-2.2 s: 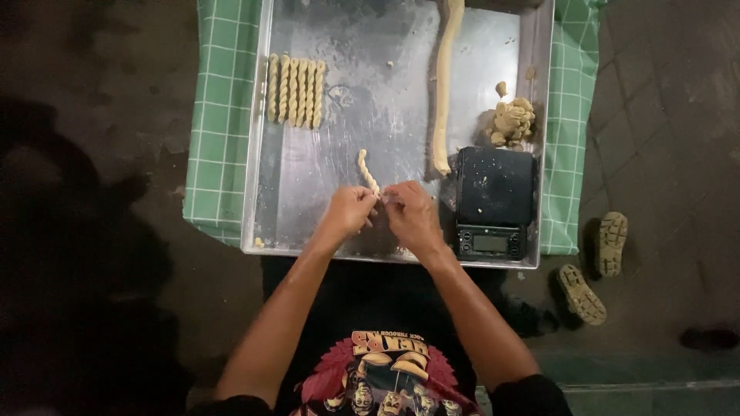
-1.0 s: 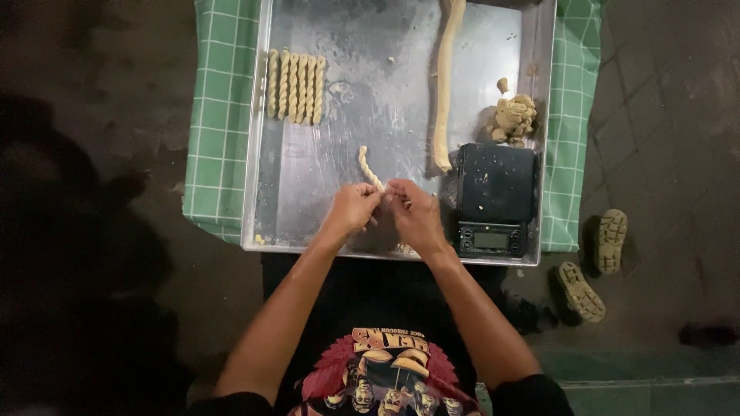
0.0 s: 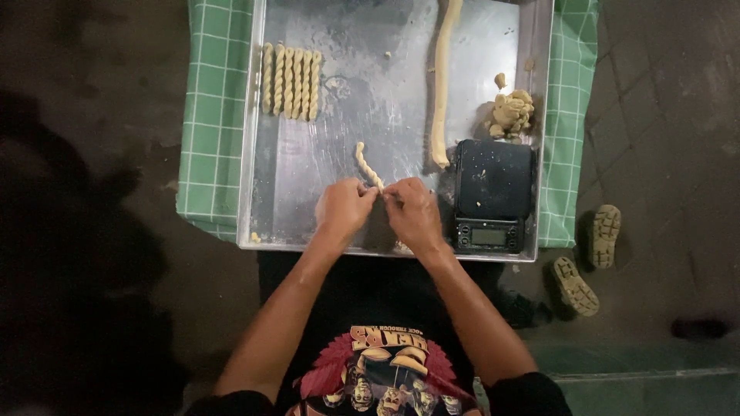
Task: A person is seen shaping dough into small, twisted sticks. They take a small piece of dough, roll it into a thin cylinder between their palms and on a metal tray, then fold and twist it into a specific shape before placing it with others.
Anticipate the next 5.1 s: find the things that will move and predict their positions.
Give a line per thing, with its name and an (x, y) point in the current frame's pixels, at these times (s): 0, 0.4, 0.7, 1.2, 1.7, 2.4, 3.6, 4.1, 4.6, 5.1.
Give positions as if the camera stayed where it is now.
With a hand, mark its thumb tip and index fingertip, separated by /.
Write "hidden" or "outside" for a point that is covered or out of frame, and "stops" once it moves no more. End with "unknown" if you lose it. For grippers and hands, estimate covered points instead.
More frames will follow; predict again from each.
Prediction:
left hand: (375, 190)/(364, 198) (370, 190)/(361, 196) (363, 169)/(356, 175) (354, 153)/(362, 149) (351, 153)/(352, 151) (348, 159)/(354, 149) (360, 193)/(368, 156) (346, 180)/(337, 152) (388, 200)/(373, 205) (380, 212)/(367, 194)
right hand: (387, 195)/(388, 190) (388, 213)/(380, 190) (387, 204)/(380, 190) (387, 200)/(384, 189) (387, 200)/(385, 189) (384, 194)/(382, 182) (383, 195)/(384, 188) (382, 194)/(384, 190) (360, 149)/(343, 143) (368, 153)/(366, 149)

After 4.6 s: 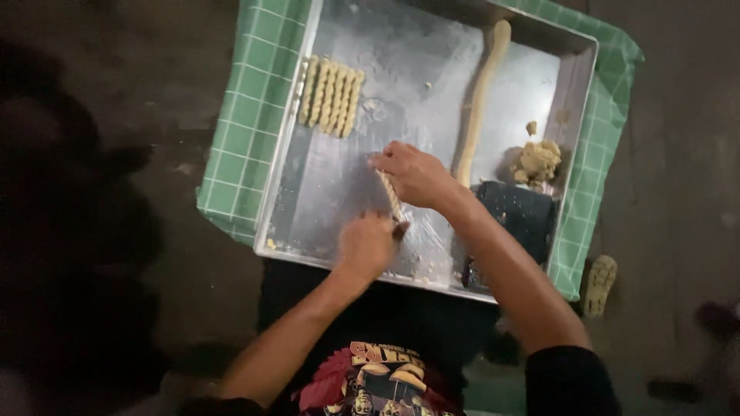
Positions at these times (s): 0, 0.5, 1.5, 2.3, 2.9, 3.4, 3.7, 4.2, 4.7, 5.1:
twisted dough stick: (390, 194) (391, 197) (371, 141) (362, 107) stops
left hand: (406, 226)/(389, 228) (395, 235)/(384, 215) (368, 165)/(359, 168) (366, 141)/(355, 143) (362, 140)/(353, 143) (360, 128)/(352, 141) (400, 149)/(393, 151) (466, 181)/(484, 167) (460, 184)/(484, 172) (462, 185)/(478, 173)
right hand: (388, 173)/(372, 164) (394, 177)/(393, 173) (386, 121)/(383, 115) (372, 89)/(374, 81) (370, 83)/(371, 79) (428, 121)/(431, 113) (470, 199)/(478, 187) (481, 178)/(488, 180) (487, 185)/(493, 174) (487, 188)/(489, 171)

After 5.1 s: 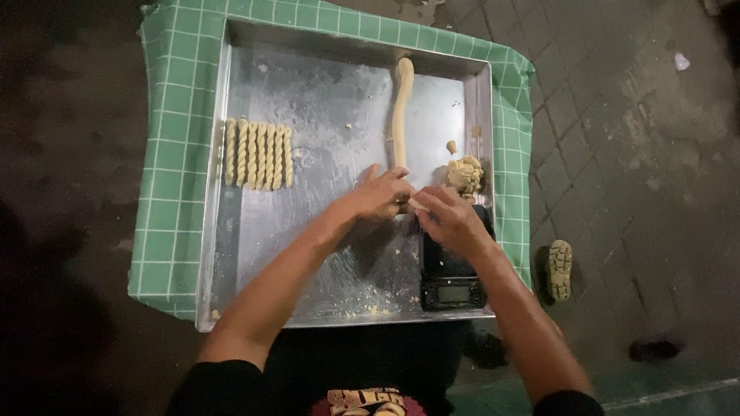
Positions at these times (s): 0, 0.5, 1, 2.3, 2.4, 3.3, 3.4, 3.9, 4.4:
long dough log: (398, 131) (396, 130) (400, 132) (402, 150) stops
small dough piece: (417, 206) (425, 208) (466, 232) (358, 262) (358, 263) (365, 260) (367, 261) (360, 259) (373, 265)
left hand: (402, 210)/(414, 196) (412, 201)/(417, 191) (409, 210)/(416, 199) (357, 257)/(354, 239) (358, 257)/(352, 240) (365, 267)/(365, 250) (366, 267)/(368, 253) (355, 254)/(359, 248) (366, 273)/(371, 256)
right hand: (420, 212)/(416, 196) (422, 212)/(425, 203) (483, 243)/(493, 226) (366, 272)/(366, 252) (365, 268)/(364, 254) (371, 260)/(371, 257) (372, 262)/(372, 255) (365, 269)/(368, 258) (375, 262)/(376, 258)

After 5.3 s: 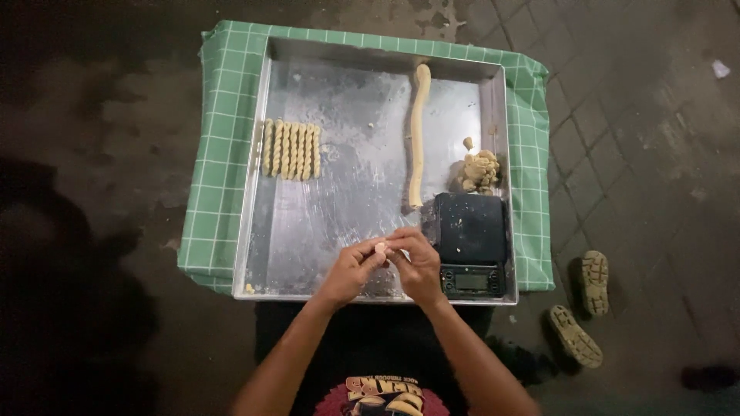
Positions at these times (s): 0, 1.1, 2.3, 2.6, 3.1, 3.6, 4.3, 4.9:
small dough piece: (382, 248) (385, 253) (379, 259) (381, 249) (381, 257) (379, 259) (382, 264) (383, 251)
left hand: (382, 255)/(390, 242) (378, 251)/(398, 259) (382, 257)/(401, 262) (376, 247)/(395, 256) (380, 253)/(401, 258) (378, 259)/(393, 268) (376, 256)/(393, 265) (379, 254)/(393, 246)
right hand: (386, 250)/(387, 242) (391, 257)/(389, 246) (386, 266)/(383, 248) (389, 257)/(387, 241) (385, 262)/(384, 248) (384, 267)/(388, 259) (387, 259)/(384, 255) (388, 257)/(390, 243)

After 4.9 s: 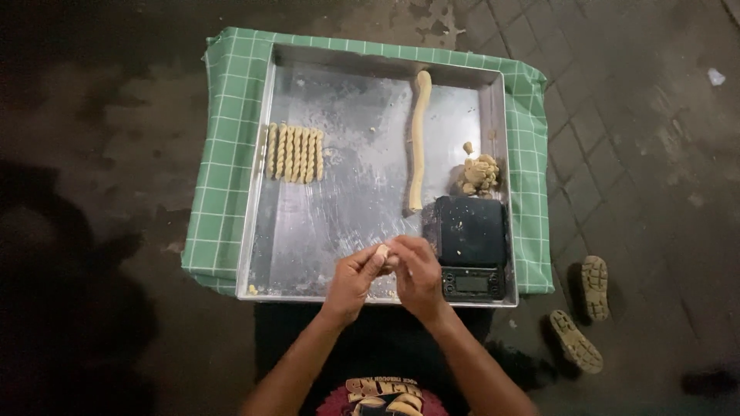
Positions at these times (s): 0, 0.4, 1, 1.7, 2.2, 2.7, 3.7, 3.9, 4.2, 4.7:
small dough piece: (384, 252) (391, 269) (383, 255) (385, 248) (384, 253) (383, 247) (389, 253) (386, 254) (381, 240) (382, 253)
left hand: (381, 255)/(394, 248) (386, 261)/(400, 267) (375, 248)/(392, 258) (380, 244)/(391, 247) (381, 246)/(394, 241) (380, 244)/(389, 249) (381, 248)/(394, 257) (384, 252)/(397, 255) (380, 240)/(392, 245) (383, 246)/(395, 254)

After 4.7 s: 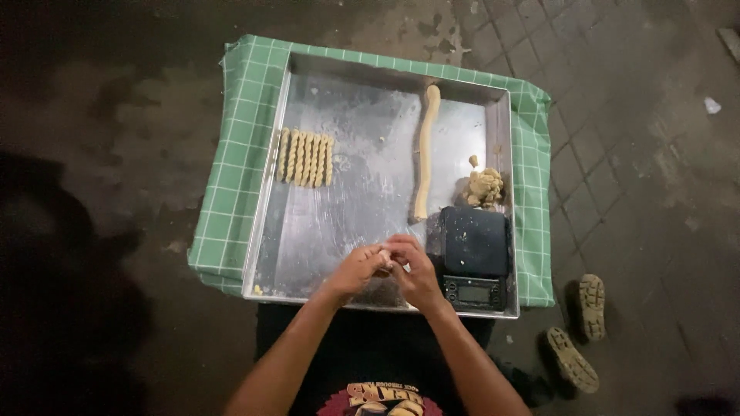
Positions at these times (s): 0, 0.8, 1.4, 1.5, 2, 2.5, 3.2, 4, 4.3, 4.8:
left hand: (387, 251)/(399, 260) (393, 257)/(403, 259) (383, 246)/(396, 259) (384, 244)/(396, 260) (388, 255)/(396, 258) (385, 250)/(395, 249) (386, 244)/(398, 260) (388, 249)/(395, 254) (395, 259)/(400, 271) (382, 245)/(390, 246)

